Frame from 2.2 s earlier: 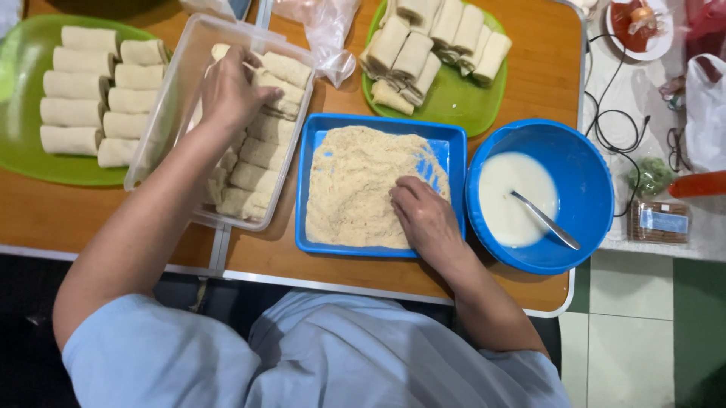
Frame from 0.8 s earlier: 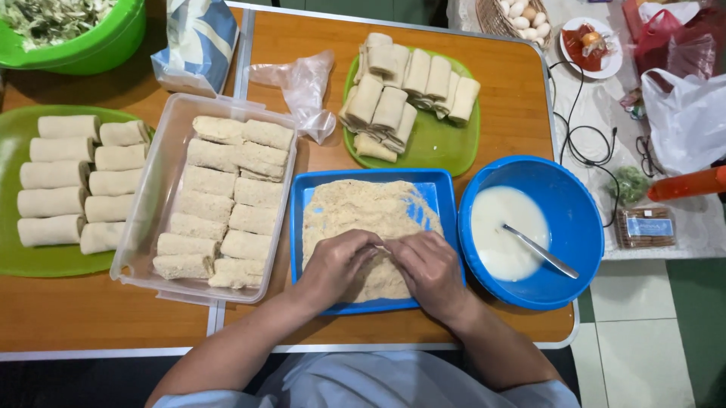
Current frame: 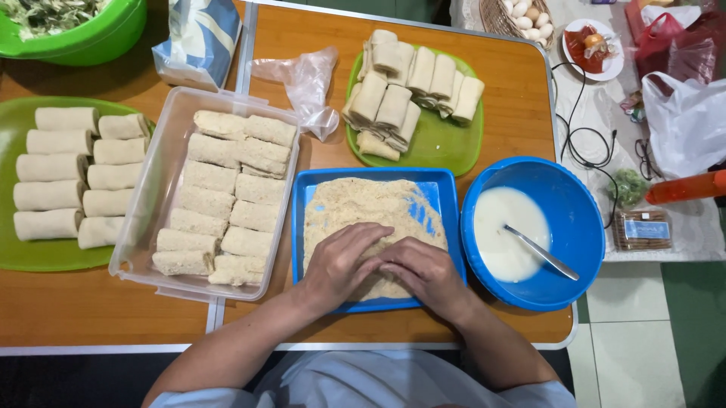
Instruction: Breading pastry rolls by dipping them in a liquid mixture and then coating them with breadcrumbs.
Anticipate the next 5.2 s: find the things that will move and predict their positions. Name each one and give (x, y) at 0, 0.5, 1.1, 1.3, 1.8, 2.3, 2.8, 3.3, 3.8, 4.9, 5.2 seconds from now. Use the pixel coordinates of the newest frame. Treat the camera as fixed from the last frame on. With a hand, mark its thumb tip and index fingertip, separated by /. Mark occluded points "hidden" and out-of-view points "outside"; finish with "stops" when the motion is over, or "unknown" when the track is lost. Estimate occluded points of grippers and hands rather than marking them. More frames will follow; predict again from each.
left hand: (380, 261)/(388, 227) (382, 255)/(384, 238) (369, 260)/(389, 226) (378, 264)/(386, 246) (370, 272)/(369, 266) (367, 274)/(374, 262) (373, 265)/(377, 256) (381, 265)/(373, 261) (369, 254)/(382, 217) (357, 256)/(374, 238) (353, 252)/(378, 233)
right hand: (382, 270)/(382, 258) (393, 257)/(395, 247) (395, 258)/(397, 248) (399, 257)/(399, 248) (413, 267)/(412, 268) (396, 254)/(399, 257) (391, 254)/(405, 258) (395, 258)/(395, 250) (374, 258)/(372, 220) (393, 254)/(388, 243) (385, 250)/(397, 251)

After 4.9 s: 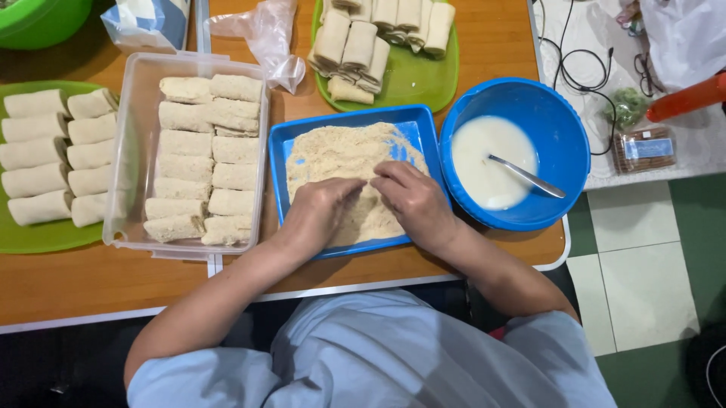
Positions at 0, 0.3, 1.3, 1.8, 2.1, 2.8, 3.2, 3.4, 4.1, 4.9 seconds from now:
left hand: (347, 203)/(362, 182) (341, 198)/(364, 174) (340, 210)/(358, 164) (355, 188)/(360, 171) (350, 180)/(360, 164) (361, 215)/(369, 195) (364, 197)/(363, 180) (360, 193)/(355, 184) (353, 207)/(353, 203) (356, 201)/(358, 190)
right hand: (381, 194)/(373, 182) (374, 193)/(386, 191) (350, 228)/(341, 170) (370, 178)/(371, 171) (372, 180)/(391, 178) (376, 199)/(359, 174) (379, 186)/(378, 176) (379, 183)/(388, 179) (377, 183)/(390, 184) (390, 185)/(378, 171)

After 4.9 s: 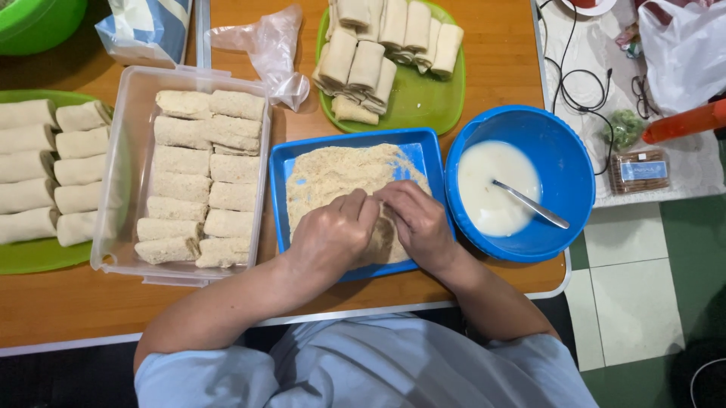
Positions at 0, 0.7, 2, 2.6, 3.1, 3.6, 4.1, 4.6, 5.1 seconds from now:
left hand: (357, 224)/(361, 213) (366, 223)/(363, 216) (369, 217)/(386, 170) (370, 234)/(390, 205) (377, 220)/(364, 213) (356, 222)/(358, 215) (355, 228)/(366, 207) (363, 226)/(366, 212) (357, 234)/(360, 227)
right hand: (392, 208)/(381, 194) (396, 210)/(397, 214) (395, 190)/(382, 162) (380, 214)/(367, 193) (373, 210)/(390, 209) (388, 205)/(372, 192) (383, 202)/(379, 182) (381, 198)/(386, 192) (390, 199)/(383, 188)

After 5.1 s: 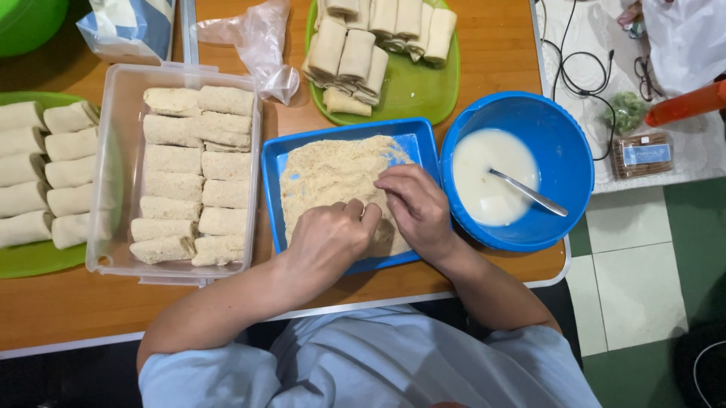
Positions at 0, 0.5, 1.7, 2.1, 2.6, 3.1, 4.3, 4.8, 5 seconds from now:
left hand: (356, 228)/(359, 222) (364, 227)/(371, 200) (362, 227)/(365, 202) (361, 226)/(366, 203) (361, 226)/(366, 201) (360, 227)/(365, 203) (358, 231)/(364, 204) (333, 185)/(336, 175) (329, 43)/(334, 37)
right hand: (389, 192)/(381, 182) (381, 191)/(378, 177) (392, 191)/(376, 179) (388, 193)/(374, 183) (387, 195)/(371, 186) (384, 197)/(369, 185) (376, 201)/(379, 194) (387, 199)/(376, 189) (385, 205)/(374, 195)

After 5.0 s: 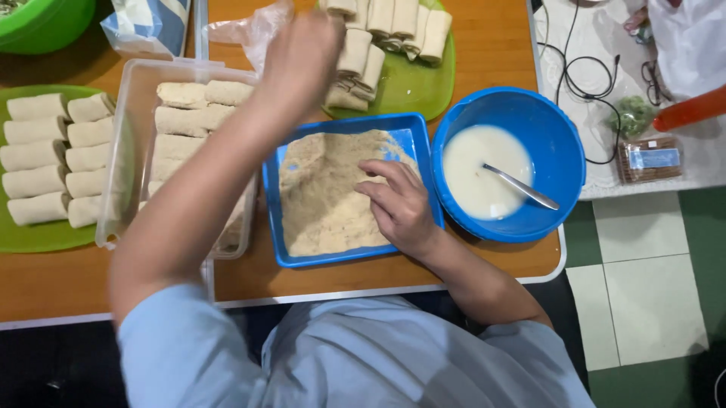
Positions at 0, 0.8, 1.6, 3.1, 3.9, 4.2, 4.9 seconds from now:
metal fork: (520, 186) (520, 186) (504, 168) (503, 158) (536, 156) (501, 198) (492, 196)
plain pastry roll: (344, 6) hidden (488, 84) (486, 136) hidden hidden (483, 133)
right hand: (374, 197)/(361, 186) (363, 200)/(353, 190) (501, 190)/(506, 175) (517, 176)/(503, 168) (559, 172)/(550, 175) (536, 207)/(521, 197) (519, 202)/(516, 199)

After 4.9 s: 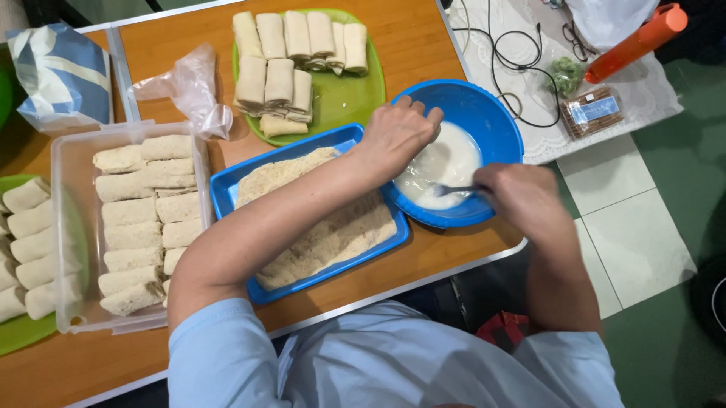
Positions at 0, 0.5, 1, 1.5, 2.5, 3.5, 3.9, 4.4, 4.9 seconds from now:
metal fork: (457, 189) (442, 165) (481, 141) (479, 137) (450, 159) (453, 142) (462, 125) (460, 127) (460, 139)
plain pastry roll: (432, 133) hidden hidden hidden hidden (413, 140) (432, 134) (433, 136) (433, 142)
left hand: (422, 128)/(422, 122) (421, 127)/(422, 121) (425, 144)/(423, 144) (429, 135)/(432, 130) (403, 121)/(408, 118) (405, 123)/(406, 120) (413, 120)/(412, 118) (425, 110)/(425, 104) (423, 114)/(422, 108)
right hand: (484, 188)/(481, 186) (465, 168)/(460, 169) (519, 158)/(511, 157) (514, 160)/(506, 155) (485, 177)/(473, 170) (498, 165)/(486, 157) (490, 152)/(485, 142) (487, 154)/(483, 143) (492, 161)/(485, 151)

